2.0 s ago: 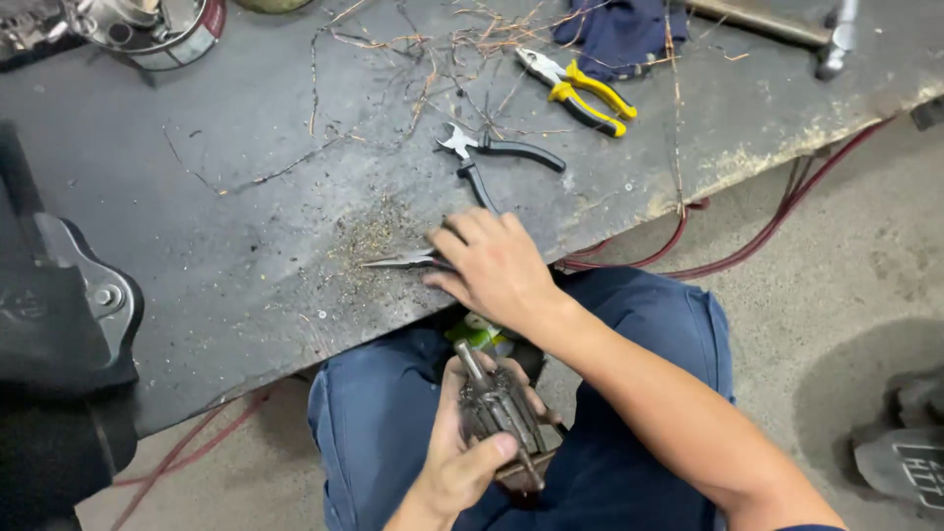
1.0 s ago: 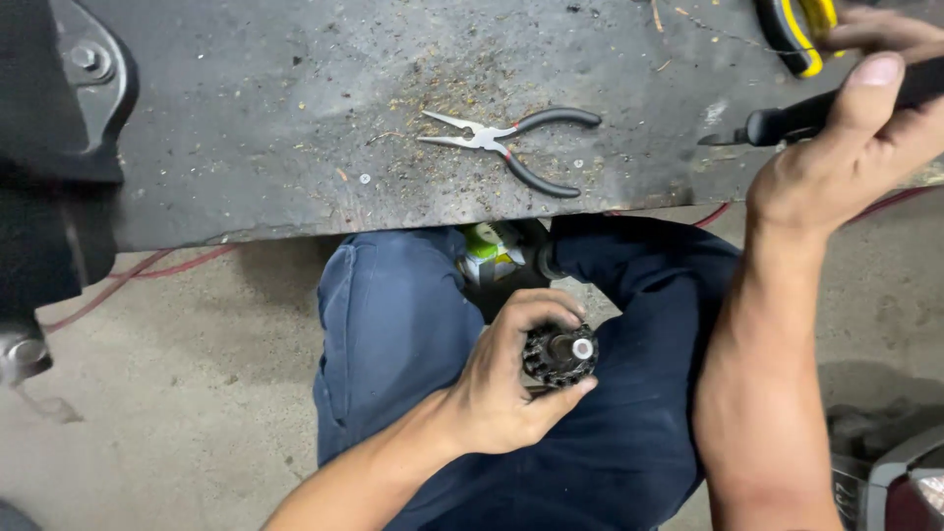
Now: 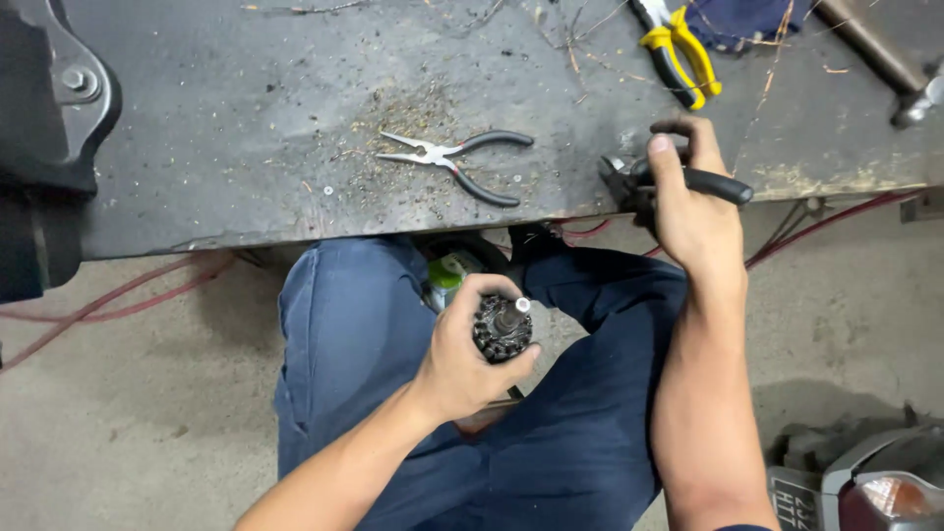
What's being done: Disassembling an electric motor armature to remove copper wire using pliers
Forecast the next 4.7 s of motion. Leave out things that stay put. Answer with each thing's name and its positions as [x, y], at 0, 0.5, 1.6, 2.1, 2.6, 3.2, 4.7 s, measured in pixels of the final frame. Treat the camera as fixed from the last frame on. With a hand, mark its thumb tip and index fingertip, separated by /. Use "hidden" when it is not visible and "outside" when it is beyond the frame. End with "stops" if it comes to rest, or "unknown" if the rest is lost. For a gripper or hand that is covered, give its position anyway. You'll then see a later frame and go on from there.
motor armature: [501, 327] [490, 318] [500, 335] [502, 350] [502, 345] [525, 365] [507, 359]
black-handled diagonal cutters: [649, 177] [554, 277] [593, 306] [544, 321] [571, 348] [578, 348] [576, 360]
left hand: [534, 352]/[514, 294] [519, 327]/[529, 247] [549, 364]/[502, 279] [564, 361]/[486, 292] [560, 361]/[487, 289] [567, 406]/[548, 339] [562, 398]/[520, 325]
right hand: [652, 141]/[649, 124] [590, 309]/[558, 191] [696, 315]/[802, 179] [675, 365]/[657, 238] [720, 395]/[740, 294] [739, 302]/[730, 299] [746, 418]/[746, 412]

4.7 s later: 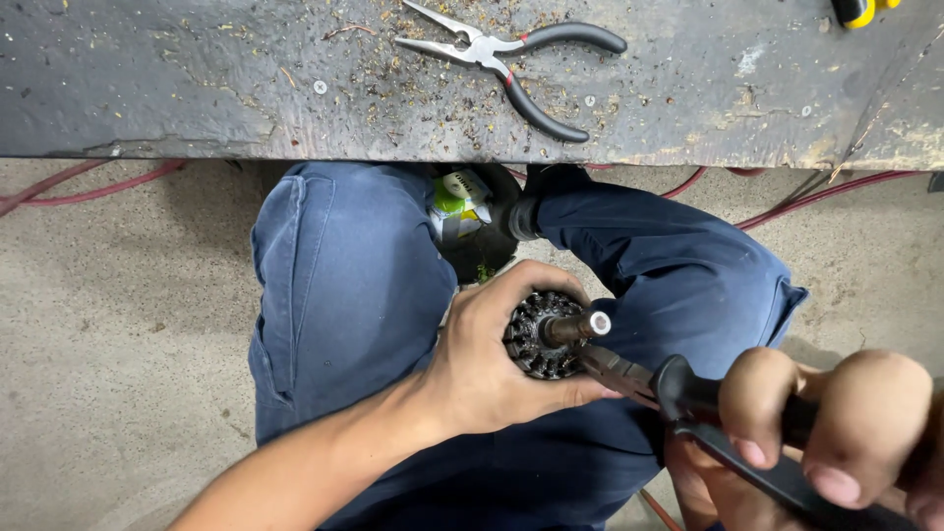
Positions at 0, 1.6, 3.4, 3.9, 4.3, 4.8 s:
motor armature: [547, 335] [566, 340] [552, 341] [558, 339] [568, 344] [556, 322]
black-handled diagonal cutters: [701, 404] [709, 393] [701, 385] [706, 394] [756, 320] [822, 223]
left hand: [609, 392]/[571, 296] [609, 431]/[605, 331] [617, 381]/[578, 297] [622, 416]/[592, 314] [602, 420]/[614, 343] [609, 352]/[583, 280]
right hand: [919, 515]/[929, 511] [899, 408]/outside [846, 419]/[861, 368] [899, 455]/[909, 486] unknown

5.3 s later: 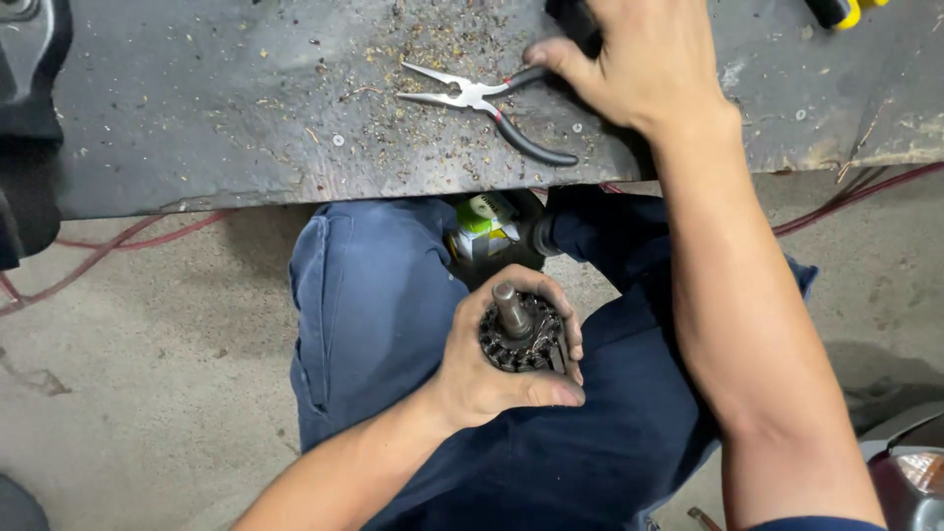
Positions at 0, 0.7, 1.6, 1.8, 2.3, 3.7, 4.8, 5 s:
motor armature: [521, 333] [516, 325] [525, 409] [525, 402] [551, 393] [470, 318] [502, 386] [520, 415]
needle-nose pliers with black and red handles: [478, 96] [699, 53] [555, 506] [560, 503] [577, 475] [820, 491] [580, 450] [556, 506]
black-handled diagonal cutters: [572, 18] [632, 64] stops
left hand: [573, 402]/[559, 307] [576, 368]/[538, 282] [575, 424]/[564, 373] [578, 414]/[561, 362] [559, 457]/[583, 368] [434, 256]/[512, 268] [479, 376]/[529, 347] [508, 417]/[550, 384]
right hand: [535, 50]/[577, 3] [696, 71]/[702, 30] outside outside [564, 505]/[568, 509] [816, 512]/outside [588, 494]/[538, 472] outside

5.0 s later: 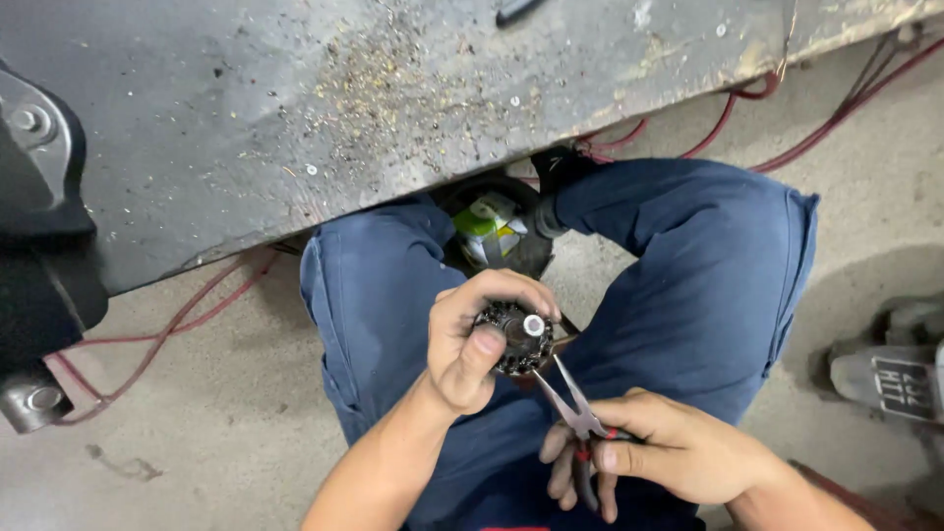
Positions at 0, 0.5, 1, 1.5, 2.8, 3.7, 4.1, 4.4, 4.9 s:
motor armature: [513, 336] [529, 356] [531, 357] [530, 329] [514, 345] [573, 377] [569, 337] [546, 301] [552, 327]
needle-nose pliers with black and red handles: [587, 428] [593, 447] [593, 439] [573, 431] [759, 361] [659, 417] [644, 402] [607, 416] [611, 433]
long strand of copper wire: hidden hidden hidden hidden [652, 406] [723, 370] [714, 372] [630, 422] [640, 447]
left hand: [495, 333]/[541, 309] [518, 357]/[559, 331] [530, 359]/[561, 334] [502, 282]/[547, 296] [515, 382]/[559, 307] [577, 442]/[610, 343] [589, 378]/[585, 308] [574, 332]/[548, 266] [572, 344]/[575, 306]
right hand: [595, 452]/[553, 461] [604, 472]/[562, 480] [596, 469]/[579, 483] [576, 458]/[589, 448] [753, 385]/[716, 376] [706, 440]/[663, 476] [667, 432]/[639, 459] [608, 440]/[603, 464] [620, 467]/[608, 481]

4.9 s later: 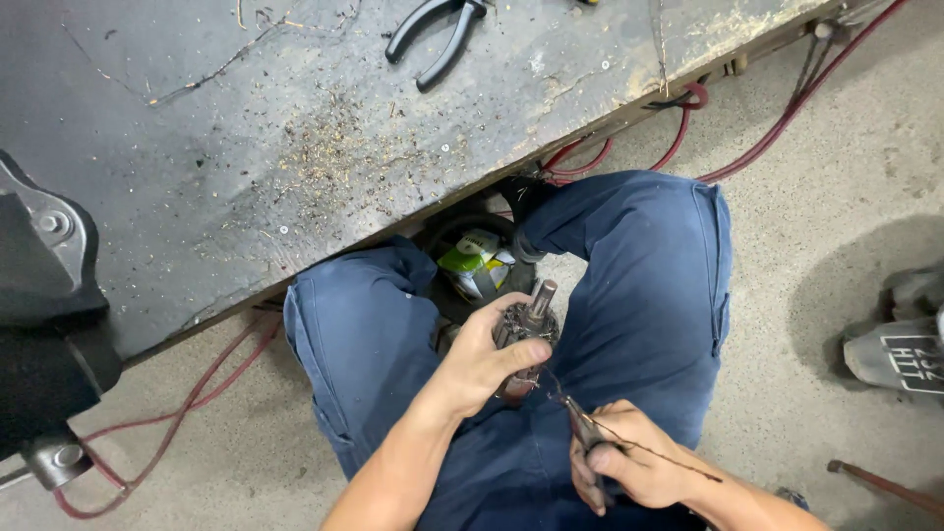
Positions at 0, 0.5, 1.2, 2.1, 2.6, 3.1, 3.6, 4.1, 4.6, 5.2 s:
motor armature: [525, 339] [506, 314] [459, 305] [533, 372] [508, 309] [461, 263] [472, 283] [486, 286] [444, 302] [470, 299]
needle-nose pliers with black and red handles: [586, 429] [569, 447] [553, 450] [772, 293] [718, 291] [682, 456] [651, 490] [728, 485] [754, 302] outside
long strand of copper wire: [617, 440] [550, 431] [524, 421] [766, 268] [738, 250] [651, 406] [619, 448] [668, 398] [714, 231] outside
left hand: [544, 352]/[545, 318] [532, 321]/[522, 297] [446, 271]/[471, 276] [553, 425]/[554, 351] [533, 336]/[505, 295] [489, 288]/[453, 250] [489, 265]/[484, 266] [484, 255]/[493, 265] [444, 269]/[438, 277] [478, 278]/[483, 278]
right hand: [591, 457]/[594, 478] [564, 466]/[577, 476] [551, 468]/[571, 471] [804, 322]/[744, 365] [745, 308]/[700, 358] [695, 492]/[673, 490] [649, 516]/[658, 513] [724, 504]/[706, 506] outside/[896, 485] outside

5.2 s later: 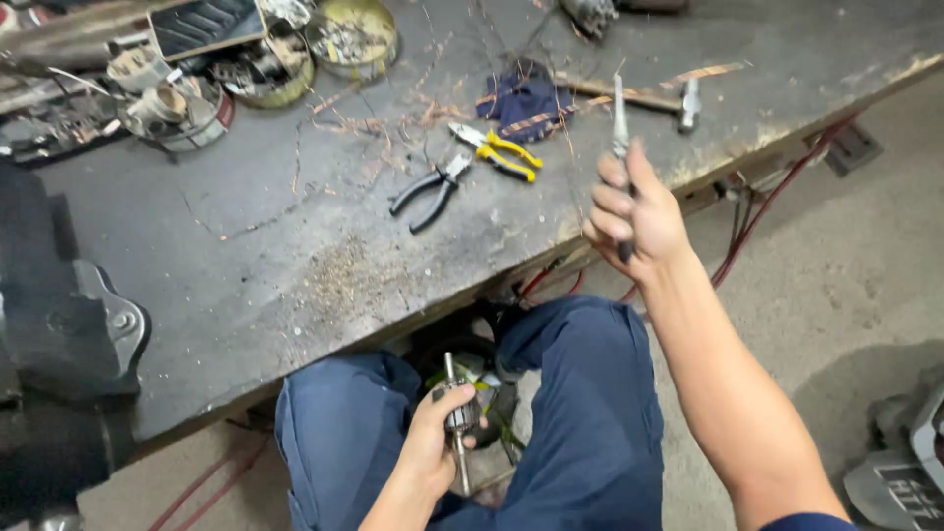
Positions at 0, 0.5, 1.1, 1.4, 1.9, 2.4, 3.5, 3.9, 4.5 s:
motor armature: [457, 410] [433, 383] [472, 417] [470, 422] [459, 417] [460, 416] [459, 418] [465, 423] [472, 417]
needle-nose pliers with black and red handles: [621, 145] [492, 154] [547, 405] [545, 409] [540, 409] [540, 408] [513, 471] [516, 477] [540, 466]
left hand: [464, 390]/[469, 392] [436, 372]/[438, 355] [499, 444]/[471, 376] [500, 439]/[465, 383] [488, 429]/[459, 380] [492, 427]/[460, 380] [487, 431]/[459, 385] [484, 432]/[465, 388] [493, 481]/[488, 381]
right hand: [644, 141]/[626, 182] [490, 160]/[469, 159] [512, 455]/[511, 414] [513, 452]/[514, 418] [505, 445]/[512, 414] [506, 440]/[513, 411] [509, 485]/[505, 505] [515, 491]/[497, 509] [540, 476]/[567, 505]

